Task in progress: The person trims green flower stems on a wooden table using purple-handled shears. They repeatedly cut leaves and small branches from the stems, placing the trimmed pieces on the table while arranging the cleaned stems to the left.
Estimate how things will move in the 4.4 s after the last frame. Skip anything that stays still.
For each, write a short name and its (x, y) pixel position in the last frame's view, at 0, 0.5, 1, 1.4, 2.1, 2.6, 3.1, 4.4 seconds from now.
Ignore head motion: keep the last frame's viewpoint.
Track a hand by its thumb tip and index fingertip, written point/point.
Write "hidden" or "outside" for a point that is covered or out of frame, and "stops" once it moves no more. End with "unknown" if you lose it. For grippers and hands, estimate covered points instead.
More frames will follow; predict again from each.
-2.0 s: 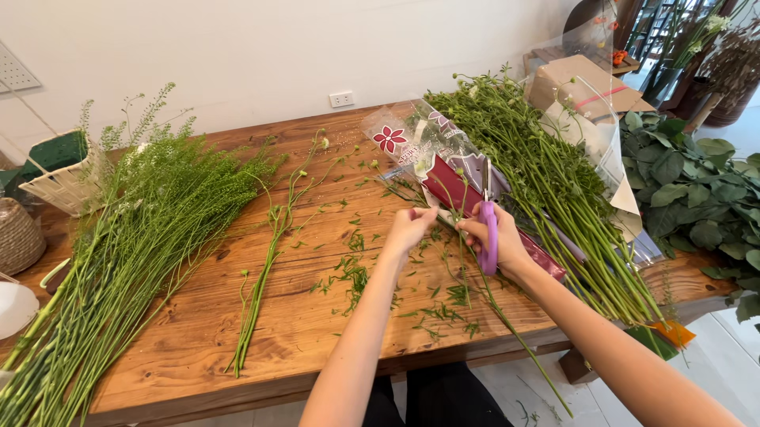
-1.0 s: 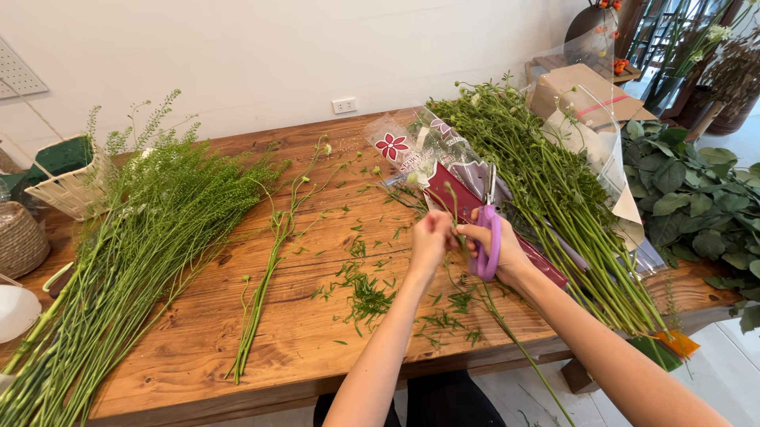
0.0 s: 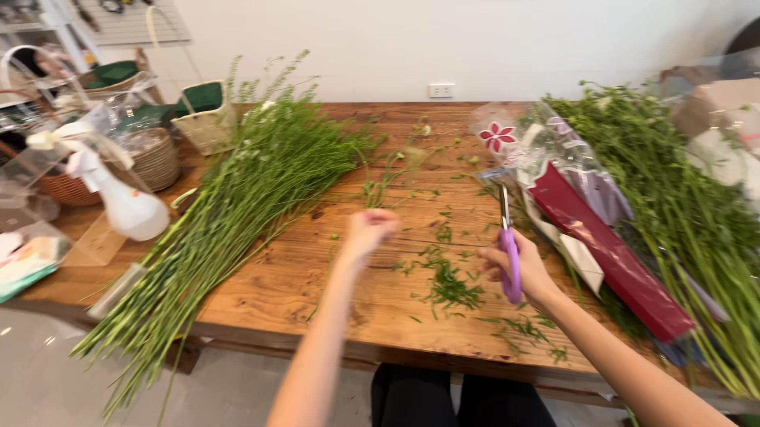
purple-handled shears: (508, 247) (513, 254) (524, 256) (528, 255) (538, 255) (531, 257) (531, 255) (522, 257)
short branched sprig with buds: (374, 208) (294, 256) (293, 262) (293, 269) (297, 265) stops
thin trimmed green stem: hidden hidden hidden (346, 253) (363, 251) (343, 243) (364, 253) (277, 261)
left hand: (400, 224)/(396, 217) (326, 261)/(319, 263) (306, 241)/(304, 241) (297, 278)/(292, 277) (366, 257)/(362, 253) (348, 248)/(342, 247) (365, 260)/(360, 260) (278, 272)/(267, 265)
right hand: (477, 253)/(489, 243) (485, 258)/(495, 250) (493, 260)/(504, 252) (498, 258)/(508, 251) (507, 257)/(518, 250) (501, 259)/(511, 250) (501, 257)/(511, 249) (492, 262)/(501, 252)

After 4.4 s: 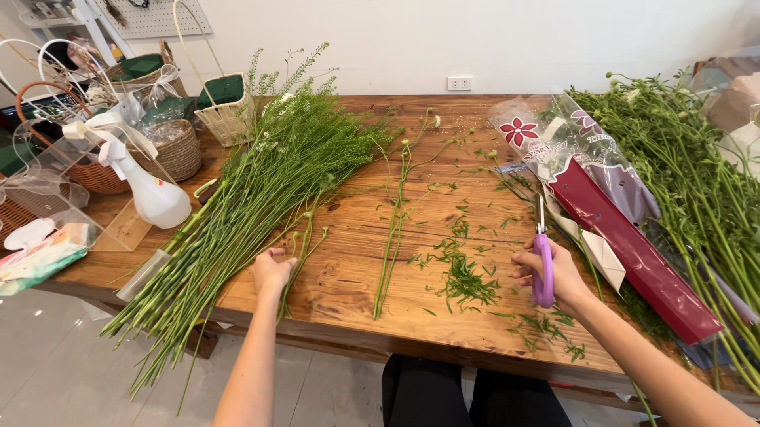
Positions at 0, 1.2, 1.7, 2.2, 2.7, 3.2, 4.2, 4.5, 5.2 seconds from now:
purple-handled shears: (543, 253) (587, 245) (719, 261) (701, 292) (662, 258) (650, 234) (650, 239) stops
long flower stem with pale buds: (612, 338) (612, 338) (612, 338) (619, 316) (643, 288) (652, 289) (583, 250) (576, 251) (578, 255)
thin trimmed green stem: (297, 251) (311, 257) stops
left hand: (298, 262)/(287, 255) (379, 251)/(374, 246) (442, 224)/(440, 222) (592, 260)/(587, 261) (615, 248)/(612, 251) (627, 258)/(622, 259) (558, 230)/(570, 237) (557, 236)/(568, 244) (560, 242)/(569, 251)
right hand: (512, 257)/(521, 248) (554, 251)/(565, 241) (681, 262)/(690, 258) (661, 289)/(668, 285) (620, 253)/(639, 252) (617, 232)/(639, 220) (672, 190)/(611, 229) (664, 189)/(607, 234) (664, 192)/(606, 239)

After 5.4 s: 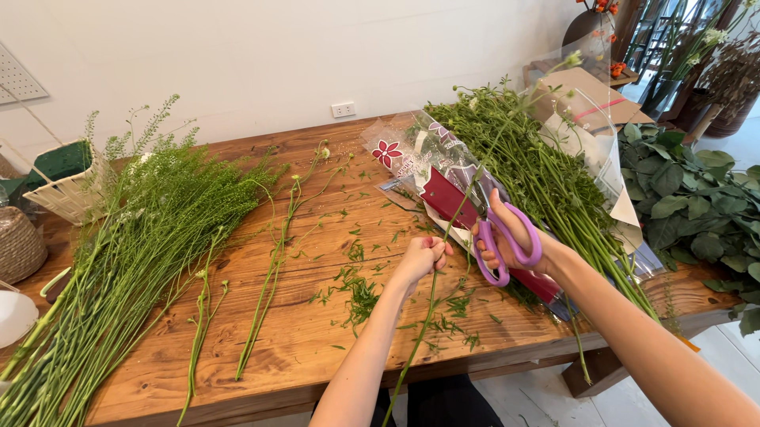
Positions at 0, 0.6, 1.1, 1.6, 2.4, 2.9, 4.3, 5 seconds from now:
purple-handled shears: (500, 228) (512, 217) (507, 203) (497, 224) (496, 237) (487, 242) (493, 258) (499, 251)
long flower stem with pale buds: (437, 261) (442, 256) (493, 268) (488, 257) (486, 270) (488, 277) (501, 286) (497, 280)
left hand: (442, 246)/(452, 253) (441, 243)/(449, 249) (502, 262)/(503, 263) (453, 206)/(463, 200) (397, 178)/(391, 186) (397, 187)/(394, 194) (393, 200)/(387, 201) (415, 200)/(399, 208)
right hand: (495, 187)/(472, 236) (495, 196)/(493, 214) (475, 210)/(492, 197) (469, 235)/(479, 220) (469, 257)/(475, 237) (462, 260)/(466, 244) (468, 280)/(468, 262) (472, 271)/(480, 259)

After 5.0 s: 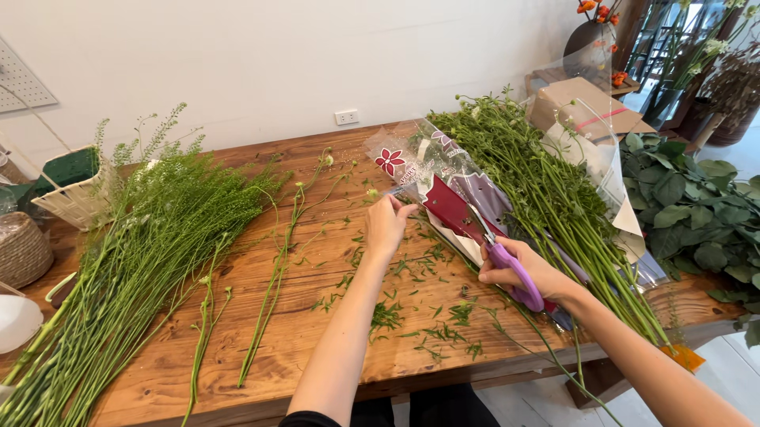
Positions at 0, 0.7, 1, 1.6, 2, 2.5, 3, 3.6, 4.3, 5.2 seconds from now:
purple-handled shears: (503, 259) (506, 261) (502, 262) (507, 265) (511, 260) (516, 258) (516, 244) (514, 216) (489, 303) (472, 294)
long flower stem with pale buds: (501, 287) (501, 290) (498, 292) (503, 295) (508, 294) (514, 293) (519, 293) (499, 281) (471, 299) (456, 298)
left hand: (419, 207)/(403, 214) (354, 201)/(356, 204) (380, 205)/(374, 209) (360, 231)/(367, 205) (380, 223)/(382, 209) (375, 236)/(380, 220) (382, 244)/(382, 239) (485, 270)/(479, 259) (458, 264)/(449, 264) (405, 234)/(406, 228)
right hand: (476, 278)/(484, 266) (480, 280)/(487, 268) (476, 286)/(483, 273) (481, 287)/(485, 272) (484, 282)/(492, 271) (489, 278)/(492, 262) (489, 260)/(494, 246) (483, 219)/(494, 208) (464, 320)/(477, 307) (447, 310)/(461, 290)

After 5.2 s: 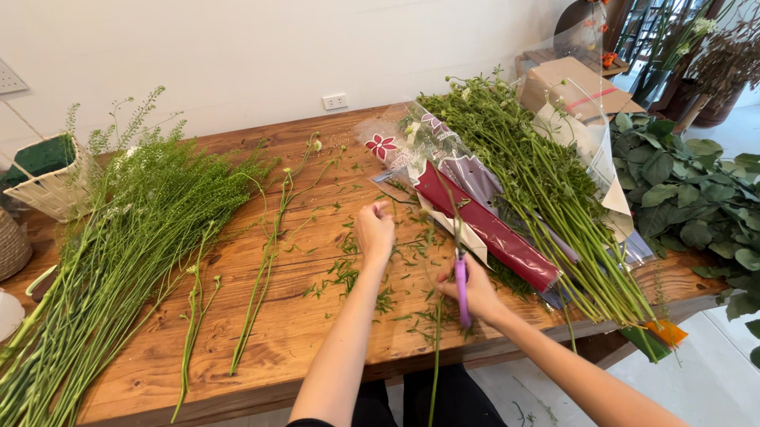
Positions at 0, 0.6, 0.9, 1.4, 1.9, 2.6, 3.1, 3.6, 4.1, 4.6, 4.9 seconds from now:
purple-handled shears: (461, 275) (463, 202) (450, 231) (451, 237) (467, 233) (500, 223) (536, 220) (566, 183) (545, 215) (542, 219) (542, 221)
long flower stem with pale buds: (445, 279) (400, 192) (301, 203) (263, 262) (277, 256) (302, 221) (300, 227) stops
leafy branching flower stem: hidden hidden hidden hidden hidden hidden hidden (538, 213) (470, 197) (373, 26) outside
left hand: (394, 217)/(395, 211) (410, 213)/(406, 213) (315, 207)/(315, 206) (270, 279)/(266, 275) (278, 278)/(277, 274) (314, 230)/(300, 230) (407, 182)/(409, 180) (486, 159)/(494, 182) (468, 158)/(468, 166) (371, 7)/(384, 27) outside
right hand: (437, 291)/(450, 271) (430, 198)/(447, 190) (421, 240)/(434, 227) (426, 249)/(436, 237) (441, 243)/(451, 232) (477, 228)/(487, 221) (531, 235)/(531, 222) (530, 189)/(539, 181) (516, 214)/(526, 201) (515, 222)/(534, 210) (517, 222)/(529, 213)

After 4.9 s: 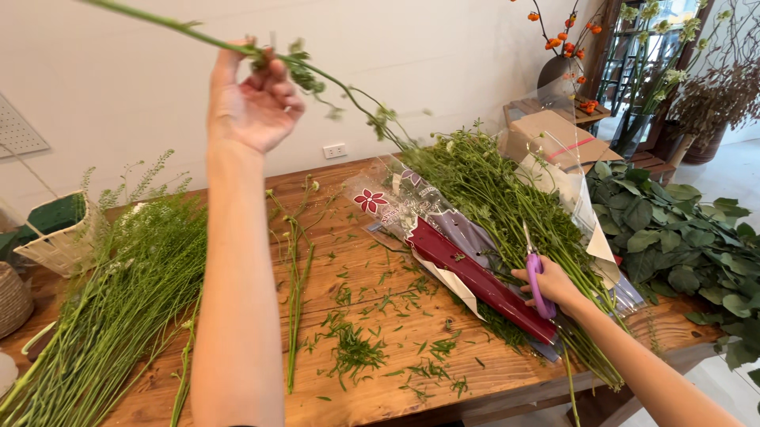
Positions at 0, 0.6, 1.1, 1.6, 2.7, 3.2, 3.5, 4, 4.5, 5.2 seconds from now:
purple-handled shears: (536, 270) (521, 266) (523, 268) (519, 259) (535, 283) (559, 257) (532, 236) (465, 262) (484, 259) (481, 262)
leafy branching flower stem: (267, 57) (385, 214) (165, 175) (380, 242) (464, 255) (477, 210) (508, 242) hidden hidden hidden
small sprig with a white bud: hidden hidden hidden hidden (344, 203) (328, 247) (376, 235) (416, 239) (444, 257) (445, 255)
left hand: (248, 38)/(266, 52) (396, 213)/(393, 214) (165, 160)/(175, 165) (389, 230)/(383, 231) (366, 199)/(366, 196) (326, 226)/(339, 230) (381, 227)/(393, 236) (422, 220)/(435, 228) (454, 252)/(452, 254) (454, 250)/(445, 251)
right hand: (511, 272)/(523, 262) (498, 270)/(514, 253) (497, 274)/(516, 257) (490, 256)/(500, 250) (511, 309)/(499, 279) (540, 274)/(521, 248) (506, 246)/(521, 228) (438, 271)/(448, 258) (455, 260)/(466, 252) (451, 264)/(461, 254)

